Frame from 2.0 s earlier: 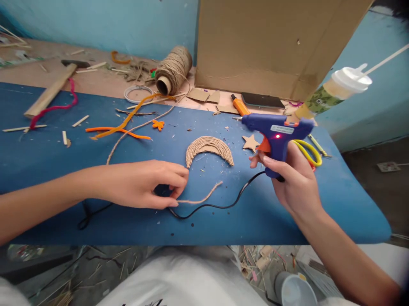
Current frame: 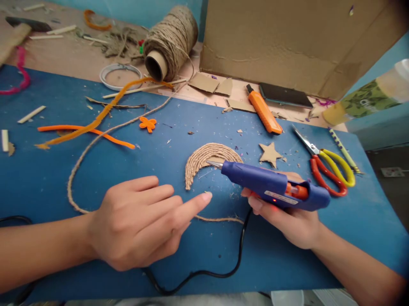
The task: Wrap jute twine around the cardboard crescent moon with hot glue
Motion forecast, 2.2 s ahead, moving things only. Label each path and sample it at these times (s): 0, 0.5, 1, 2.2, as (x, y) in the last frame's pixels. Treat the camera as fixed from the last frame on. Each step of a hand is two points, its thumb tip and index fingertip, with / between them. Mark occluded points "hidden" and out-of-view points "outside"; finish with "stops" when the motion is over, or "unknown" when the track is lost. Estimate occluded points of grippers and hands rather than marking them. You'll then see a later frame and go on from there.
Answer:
blue hot glue gun: (275, 187) (272, 192) (272, 186) (198, 170)
left hand: (180, 212)/(207, 195) (184, 202)/(207, 179) (174, 213)/(178, 216) (238, 212)/(221, 204)
right hand: (241, 198)/(251, 206) (241, 200)/(252, 211) (241, 194)/(249, 205) (229, 227)/(223, 199)

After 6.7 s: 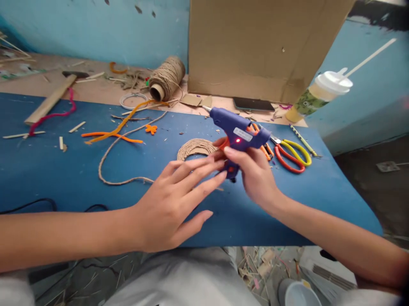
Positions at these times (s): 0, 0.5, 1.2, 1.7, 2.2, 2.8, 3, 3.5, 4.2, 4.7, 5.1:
blue hot glue gun: (238, 133) (228, 143) (229, 154) stops
left hand: (209, 201)/(223, 177) (175, 168)/(179, 169) (168, 169)/(181, 169) stops
right hand: (220, 149)/(216, 149) (224, 155)/(226, 158) (225, 162)/(226, 166) (222, 163)/(223, 166) (220, 162)/(225, 167) (221, 162)/(225, 167) (222, 162)/(225, 167) (221, 161)/(227, 166) stops

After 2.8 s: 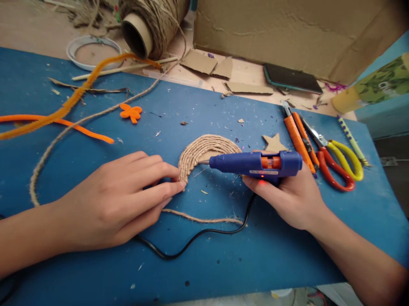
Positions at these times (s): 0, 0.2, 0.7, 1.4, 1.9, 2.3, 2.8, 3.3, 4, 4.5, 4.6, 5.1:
blue hot glue gun: (258, 164) (258, 164) (259, 164) (260, 162) (260, 161) (260, 161) (262, 161) (262, 159) (265, 158) (266, 156) stops
right hand: (246, 178)/(253, 187) (247, 178)/(253, 187) (246, 175)/(258, 188) (249, 173)/(258, 188) (248, 172)/(252, 185) (250, 172)/(253, 185) (249, 172)/(257, 185) (251, 172)/(255, 181) (253, 171)/(265, 183) (253, 169)/(263, 178) (253, 169)/(262, 177) (255, 171)/(262, 176)

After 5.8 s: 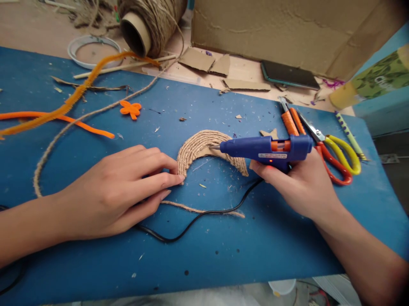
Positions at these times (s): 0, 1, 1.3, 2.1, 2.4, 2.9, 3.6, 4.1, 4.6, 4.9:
blue hot glue gun: (268, 150) (292, 163) (274, 155) (286, 195) stops
loose jute twine strand: (190, 209) (188, 219) (191, 253) (228, 113) (198, 78) (196, 115) (191, 116) (190, 116) (203, 139) (210, 142)
left hand: (162, 185)/(182, 186) (164, 219)/(157, 226) (176, 255)/(156, 269) (188, 106)/(184, 105) (175, 74)/(168, 74) (197, 141)/(188, 147) (188, 154)/(182, 162) (189, 155)/(186, 164) (189, 156)/(193, 161) (189, 157)/(191, 160)
right hand: (253, 165)/(260, 170) (279, 172)/(284, 167) (266, 169)/(280, 151) unknown

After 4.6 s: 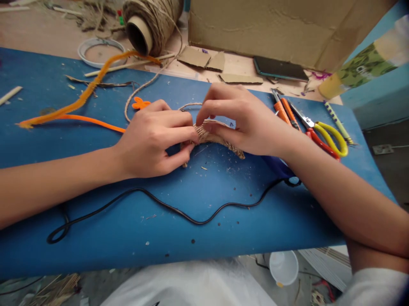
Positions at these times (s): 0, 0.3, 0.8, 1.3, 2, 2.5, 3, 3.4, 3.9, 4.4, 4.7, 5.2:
loose jute twine strand: (203, 126) (209, 129) (204, 139) (204, 138) (203, 140) (204, 140) (204, 139) (227, 134) (234, 109) stops
narrow cardboard strip: (242, 79) (242, 79) (242, 79) (242, 79) (242, 79) (242, 79) (242, 79) (242, 79) (242, 79) (242, 79) (238, 69) (223, 146)
left hand: (192, 142)/(196, 146) (191, 142)/(194, 145) (191, 144)/(195, 146) (192, 148)/(198, 151) (193, 151)/(194, 153) (192, 151)/(193, 151) (192, 151)/(194, 154) (193, 150)/(199, 146) (193, 148)/(198, 146) (193, 154)/(199, 128) (196, 163)/(202, 135) (192, 150)/(197, 136)
right hand: (204, 126)/(199, 129) (213, 130)/(214, 132) (206, 131)/(212, 134) (204, 132)/(210, 135) (203, 131)/(208, 133) (208, 131)/(211, 136) (207, 133)/(210, 139) (224, 103)/(228, 112) (297, 49)/(294, 50) (253, 79)/(242, 72) (244, 76)/(241, 74) (226, 148)/(227, 156)

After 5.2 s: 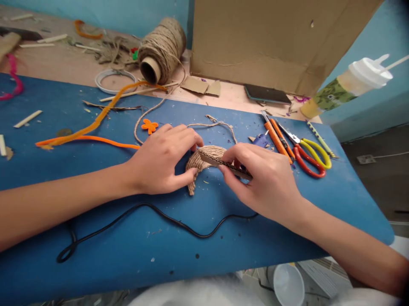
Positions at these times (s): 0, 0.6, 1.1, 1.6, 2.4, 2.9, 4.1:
loose jute twine strand: (231, 130) (231, 130) (231, 130) (231, 130) (231, 130) (231, 130) (222, 158)
narrow cardboard strip: (224, 164) (226, 162) (224, 166) (223, 165) (222, 165) (252, 138) (227, 191)
left hand: (194, 166)/(199, 153) (198, 167)/(200, 153) (197, 169)/(203, 153) (197, 169)/(204, 153) (201, 168)/(202, 152) (198, 172)/(197, 161) (196, 171)/(199, 171)
right hand: (225, 165)/(227, 172) (230, 161)/(233, 171) (227, 164)/(221, 168) (223, 162)/(217, 165) (223, 163)/(222, 171) (255, 140)/(253, 144) (220, 179)/(212, 174)

